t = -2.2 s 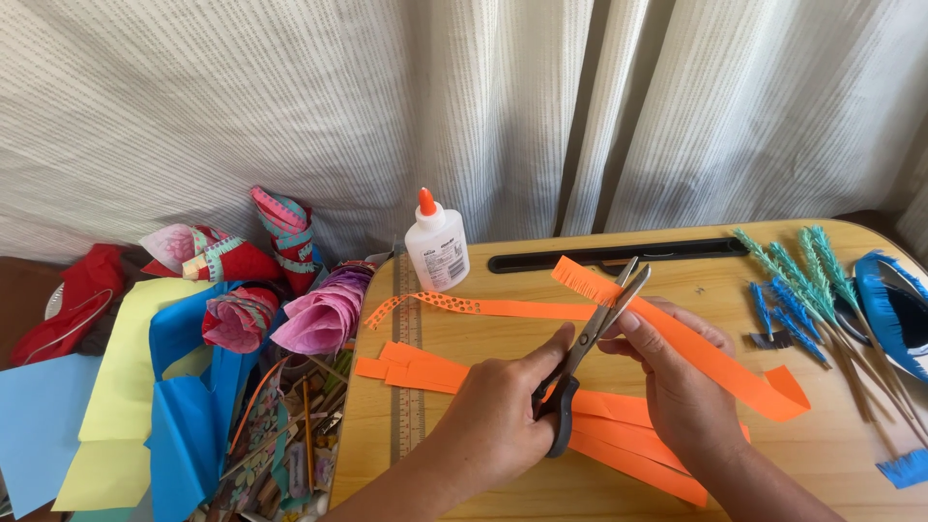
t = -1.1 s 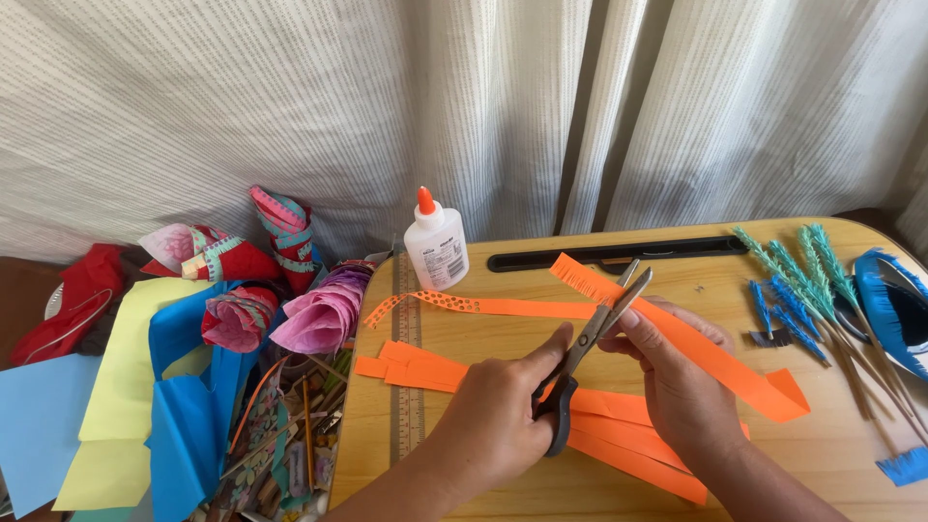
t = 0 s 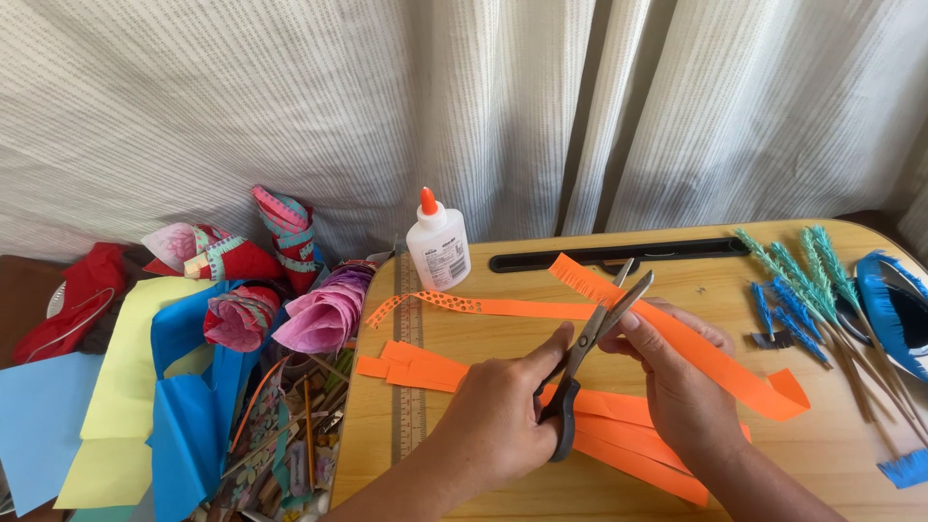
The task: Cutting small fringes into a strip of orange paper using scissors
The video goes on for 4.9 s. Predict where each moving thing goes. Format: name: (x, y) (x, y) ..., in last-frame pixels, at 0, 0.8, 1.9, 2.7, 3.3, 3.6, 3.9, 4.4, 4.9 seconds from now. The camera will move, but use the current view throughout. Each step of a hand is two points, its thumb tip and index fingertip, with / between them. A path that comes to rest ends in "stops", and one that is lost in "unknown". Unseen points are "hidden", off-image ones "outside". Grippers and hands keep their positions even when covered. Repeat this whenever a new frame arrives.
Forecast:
left hand: (547, 415)/(572, 327) (556, 414)/(581, 334) (558, 412)/(587, 344) (550, 423)/(573, 336) (553, 412)/(587, 350) (549, 414)/(563, 326) (555, 405)/(579, 339) (553, 401)/(575, 337) (554, 406)/(584, 347)

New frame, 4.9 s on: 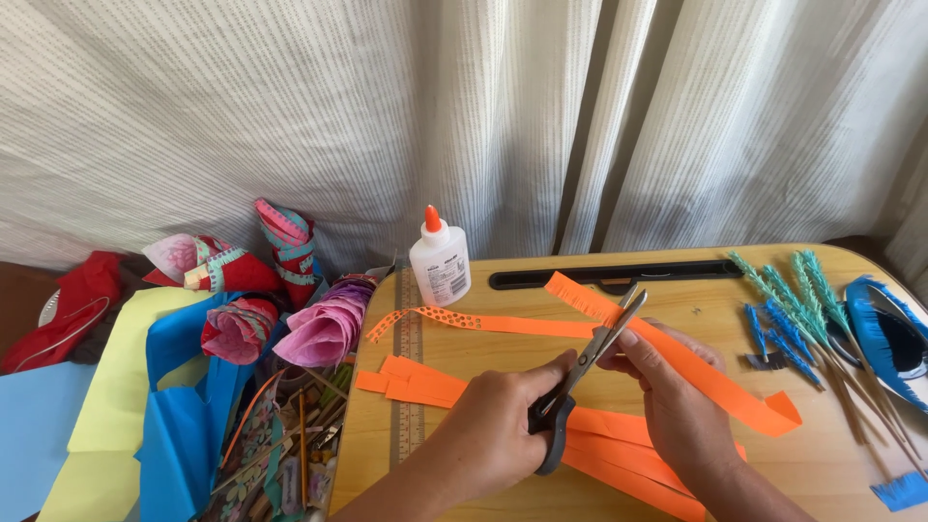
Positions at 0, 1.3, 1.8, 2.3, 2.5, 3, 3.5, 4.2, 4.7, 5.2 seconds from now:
black-handled scissors: (581, 365) (581, 370) (582, 369) (581, 367) (580, 368) (580, 368) (582, 368) (581, 371) (469, 297) (467, 298)
fringed orange paper strip: (670, 351) (670, 346) (669, 345) (668, 345) (666, 344) (666, 345) (666, 345) (669, 344) (659, 347) (637, 364)
left hand: (554, 424)/(584, 365) (554, 431)/(577, 355) (555, 430)/(585, 361) (553, 424)/(582, 360) (544, 435)/(565, 344) (546, 435)/(565, 345) (556, 426)/(579, 355) (551, 436)/(576, 352) (519, 343)/(508, 291) (522, 343)/(503, 295)
right hand: (624, 331)/(597, 340) (629, 331)/(612, 338) (630, 332)/(615, 336) (630, 331)/(614, 334) (630, 331)/(612, 337) (628, 332)/(613, 340) (629, 331)/(612, 336) (627, 332)/(607, 340) (633, 349)/(614, 350) (611, 367)/(591, 374)

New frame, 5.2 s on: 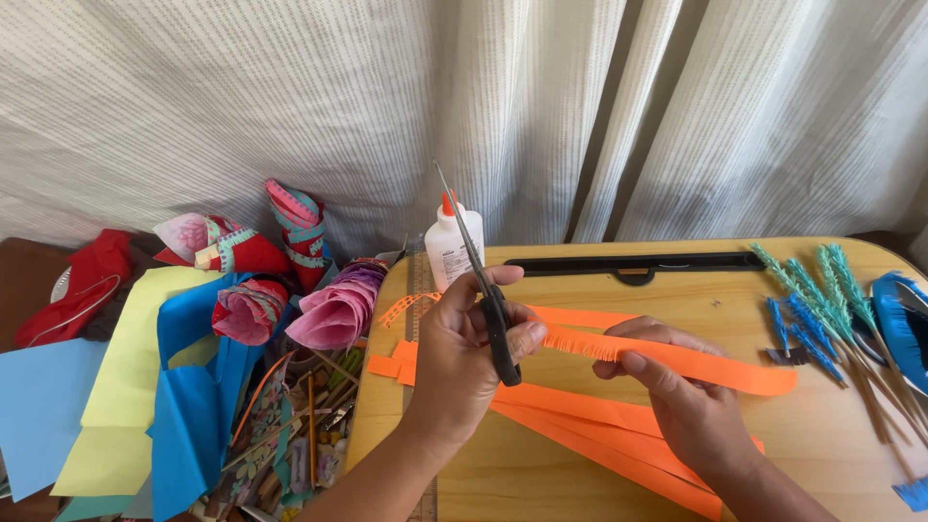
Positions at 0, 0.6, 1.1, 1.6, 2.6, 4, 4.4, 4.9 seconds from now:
black-handled scissors: (484, 283) (573, 352) (586, 379) (597, 375) (605, 370) (607, 368) (607, 368) (588, 365)
fringed orange paper strip: (660, 354) (697, 328) (731, 313) (708, 324) (685, 345) (687, 341) (687, 341) (710, 335)
left hand: (541, 329)/(522, 280) (574, 424)/(581, 364) (547, 435)/(569, 395) (566, 437)/(586, 402) (586, 432)/(609, 385) (573, 424)/(619, 366) (569, 425)/(620, 366) (574, 428)/(610, 354)
right hand: (631, 356)/(610, 363) (670, 326)/(652, 322) (703, 305)/(682, 301) (688, 321)/(665, 322) (654, 345)/(638, 336) (657, 340)/(639, 338) (658, 340)/(639, 336) (680, 331)/(663, 337)

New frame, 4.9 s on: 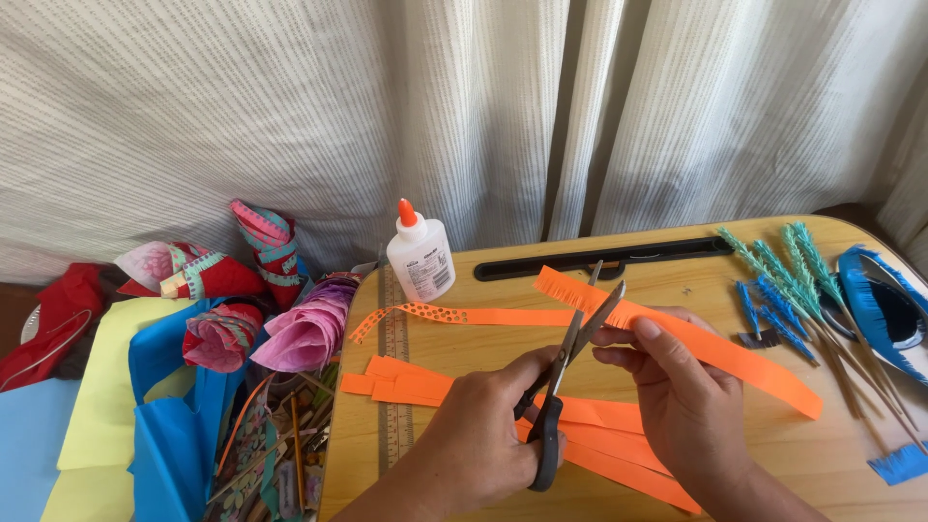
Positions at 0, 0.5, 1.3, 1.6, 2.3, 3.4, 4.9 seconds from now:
black-handled scissors: (557, 370) (555, 368) (455, 296) (457, 297) (457, 296) (455, 297) (577, 372)
fringed orange paper strip: (676, 329) (675, 318) (620, 347) (621, 344) (622, 352) (623, 345) (671, 333)
left hand: (546, 436)/(578, 356) (547, 439)/(572, 371) (512, 346)/(498, 291) (515, 346)/(498, 290) (515, 345)/(496, 289) (514, 348)/(495, 288) (565, 437)/(582, 380)
right hand: (646, 327)/(631, 334) (652, 320)/(624, 314) (615, 353)/(587, 352) (616, 345)/(585, 336) (618, 355)/(594, 375) (619, 345)/(598, 359) (634, 330)/(627, 333)

